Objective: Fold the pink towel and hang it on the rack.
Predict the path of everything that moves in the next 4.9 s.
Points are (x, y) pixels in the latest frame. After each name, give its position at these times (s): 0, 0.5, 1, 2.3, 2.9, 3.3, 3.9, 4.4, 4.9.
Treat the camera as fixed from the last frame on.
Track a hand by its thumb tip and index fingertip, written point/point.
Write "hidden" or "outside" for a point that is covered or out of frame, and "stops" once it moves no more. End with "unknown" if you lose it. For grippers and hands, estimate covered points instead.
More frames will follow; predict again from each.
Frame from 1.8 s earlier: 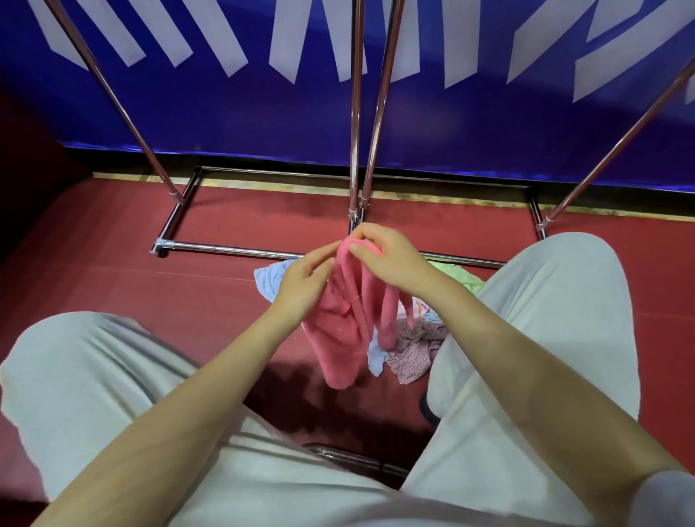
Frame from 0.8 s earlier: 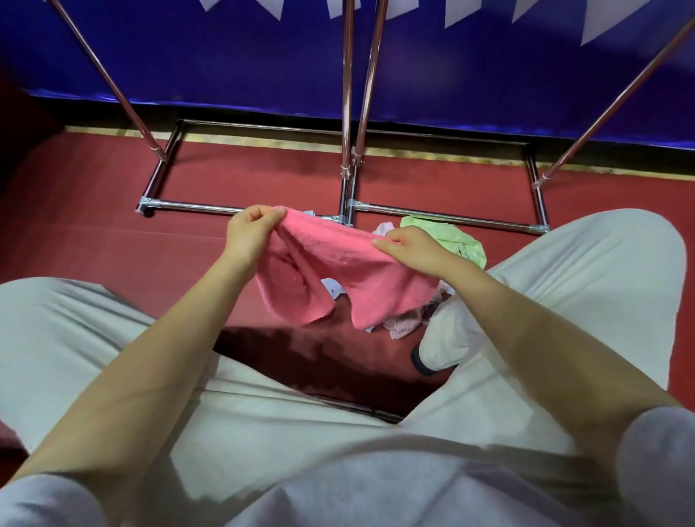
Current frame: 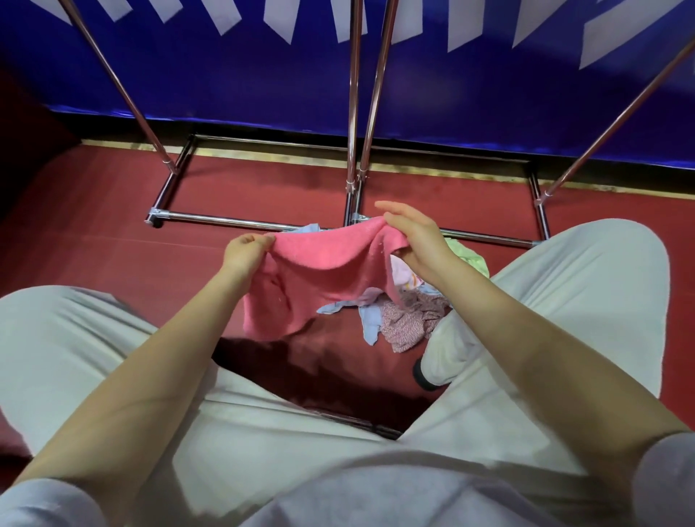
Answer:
bright pink towel: (320, 272) (326, 285) (333, 271) (343, 263) (362, 255) (375, 249) (346, 248) (337, 243) (334, 254)
left hand: (272, 240)/(269, 247) (293, 240)/(290, 238) (326, 224)/(333, 223) (326, 211)/(331, 194) (314, 235)/(312, 239) (308, 234)/(307, 236) (284, 203)/(288, 190) (265, 196)/(275, 188) (301, 206)/(312, 198)
right hand: (384, 219)/(376, 208) (359, 229)/(355, 221) (350, 236)/(339, 226) (336, 214)/(343, 225) (402, 195)/(392, 195) (415, 196)/(407, 194) (392, 199)/(385, 192) (387, 192)/(381, 183) (351, 216)/(344, 213)

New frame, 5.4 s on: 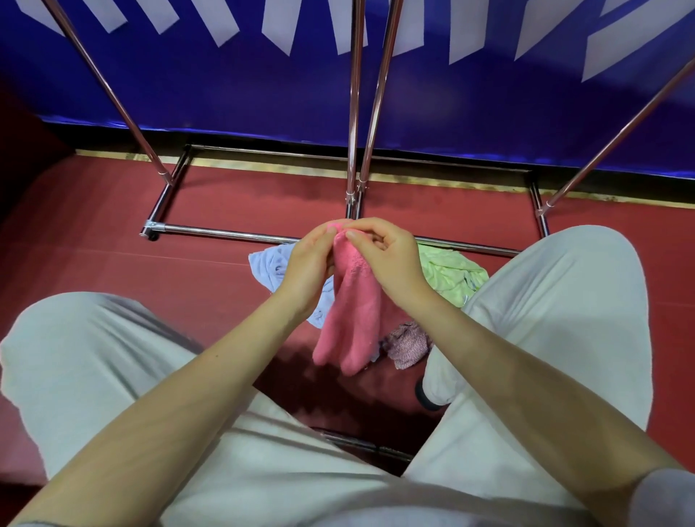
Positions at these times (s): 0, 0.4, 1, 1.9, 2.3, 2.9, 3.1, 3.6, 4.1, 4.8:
bright pink towel: (352, 304) (352, 292) (345, 300) (292, 306) (287, 287) (290, 290) (291, 290) (313, 275) (348, 261) (339, 262)
left hand: (337, 230)/(359, 229) (340, 235)/(361, 237) (330, 234)/(346, 236) (223, 208)/(239, 202) (189, 212)/(208, 211) (193, 214)/(213, 214) (190, 213)/(210, 213) (184, 235)/(199, 235) (203, 246)/(215, 241) (224, 233)/(239, 238)
right hand: (349, 234)/(342, 230) (352, 232)/(358, 237) (345, 240)/(346, 238) (345, 322)/(362, 336) (363, 300)/(377, 299) (382, 281)/(387, 283) (389, 284)/(394, 285) (408, 236)/(411, 240) (416, 189)/(418, 193) (434, 209)/(434, 218)

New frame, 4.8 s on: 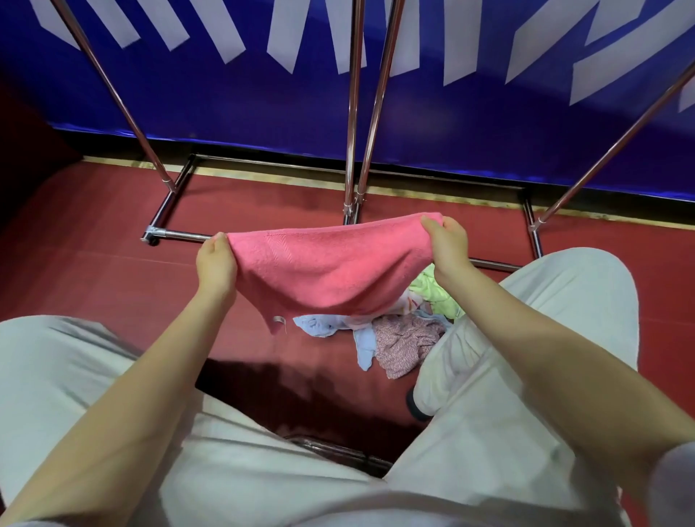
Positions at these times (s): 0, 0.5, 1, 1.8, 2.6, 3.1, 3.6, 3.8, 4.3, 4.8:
bright pink towel: (331, 268) (339, 296) (339, 284) (330, 295) (340, 300) (338, 297) (316, 283) (316, 278) (342, 266) (341, 264)
left hand: (222, 238)/(235, 243) (279, 243)/(287, 250) (316, 240)/(323, 245) (309, 249)/(326, 252) (322, 243)/(340, 244) (316, 242)/(342, 252) (290, 219)/(305, 225) (271, 210)/(288, 223) (281, 207)/(292, 229) (287, 210)/(299, 218)
right hand: (423, 220)/(423, 229) (385, 242)/(382, 252) (349, 244)/(351, 246) (334, 246)/(317, 240) (333, 241)/(330, 239) (332, 247)/(336, 241) (336, 267)/(346, 269) (348, 246)/(351, 250) (364, 217)/(361, 214) (373, 213)/(370, 216)

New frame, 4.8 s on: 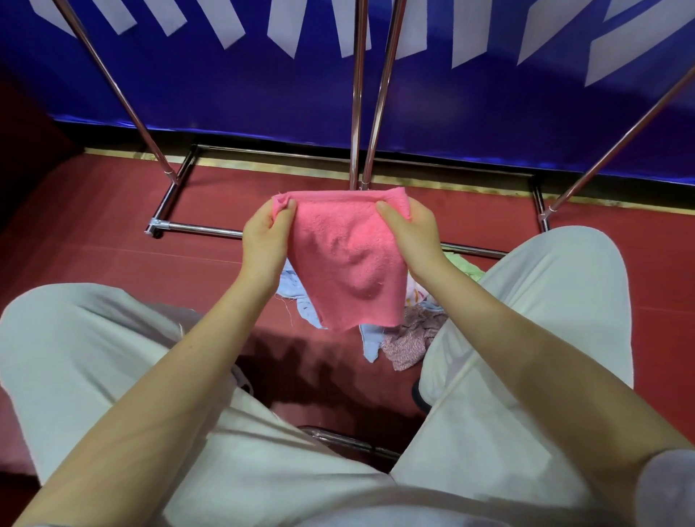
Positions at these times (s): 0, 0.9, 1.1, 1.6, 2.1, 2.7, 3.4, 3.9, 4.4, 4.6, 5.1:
bright pink towel: (347, 258) (348, 281) (343, 264) (346, 245) (356, 262) (314, 239) (301, 252) (332, 218) outside outside outside
left hand: (291, 202)/(303, 210) (327, 223)/(338, 215) (332, 214)/(346, 213) (332, 195)/(341, 195) (342, 207)/(350, 206) (293, 191)/(305, 189) (216, 179)/(228, 177) (236, 193)/(235, 177) outside outside outside
right hand: (380, 204)/(377, 208) (354, 226)/(350, 228) (348, 221)/(340, 209) (338, 203)/(364, 184) (370, 194)/(360, 211) (316, 265)/(323, 255) (322, 245)/(328, 252) (341, 197)/(352, 209) outside outside outside

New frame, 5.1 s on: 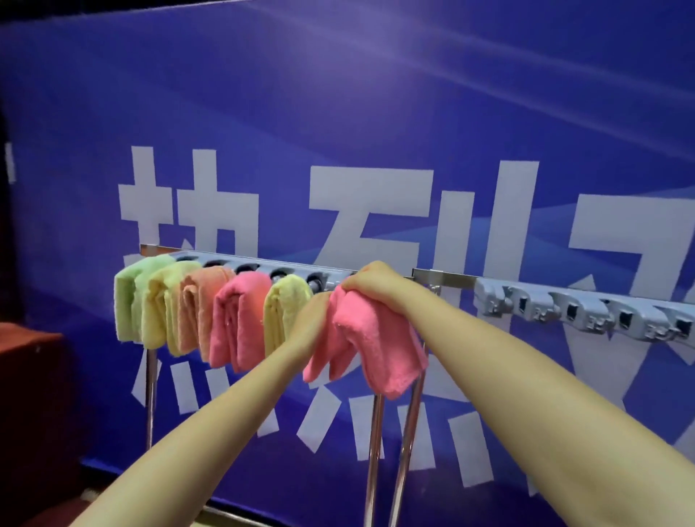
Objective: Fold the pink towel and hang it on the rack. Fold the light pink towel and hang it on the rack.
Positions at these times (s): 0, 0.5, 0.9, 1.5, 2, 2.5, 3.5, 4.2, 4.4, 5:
bright pink towel: (366, 337) (335, 321) (335, 331) (327, 333) (330, 418) (330, 418) (330, 418) (330, 418) (330, 418) hidden
left hand: (336, 303)/(345, 307) (312, 282)/(319, 296) (322, 285)/(332, 282) (310, 305)/(326, 317) (347, 486)/(370, 512) outside outside outside outside outside
right hand: (342, 287)/(349, 293) (318, 272)/(324, 276) (333, 280)/(335, 281) (345, 288)/(339, 282) (399, 525)/outside outside outside outside outside outside

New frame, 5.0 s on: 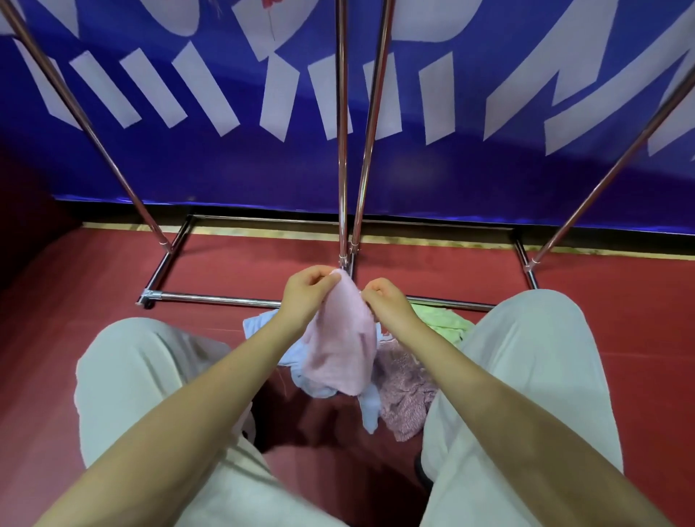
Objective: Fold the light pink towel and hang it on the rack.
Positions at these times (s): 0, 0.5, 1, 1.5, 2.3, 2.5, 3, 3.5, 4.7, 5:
light pink striped towel: (342, 335) (335, 334) (361, 347) (345, 348) (337, 313) (334, 320) (346, 331) (339, 333) (363, 336) (374, 335)
left hand: (335, 276)/(339, 280) (345, 284)/(351, 290) (339, 281)/(345, 286) (308, 266)/(314, 272) (258, 253)/(262, 253) (254, 262)/(252, 261) (310, 268)/(317, 272) (323, 267)/(331, 272) (319, 302)/(319, 307) (297, 304)/(301, 307)
right hand: (364, 295)/(361, 294) (349, 298)/(363, 307) (363, 315)/(379, 329) (375, 334)/(407, 340) (420, 310)/(413, 314) (424, 300)/(418, 298) (375, 285)/(374, 288) (344, 282)/(342, 291) (444, 292)/(442, 294) (462, 301)/(460, 302)

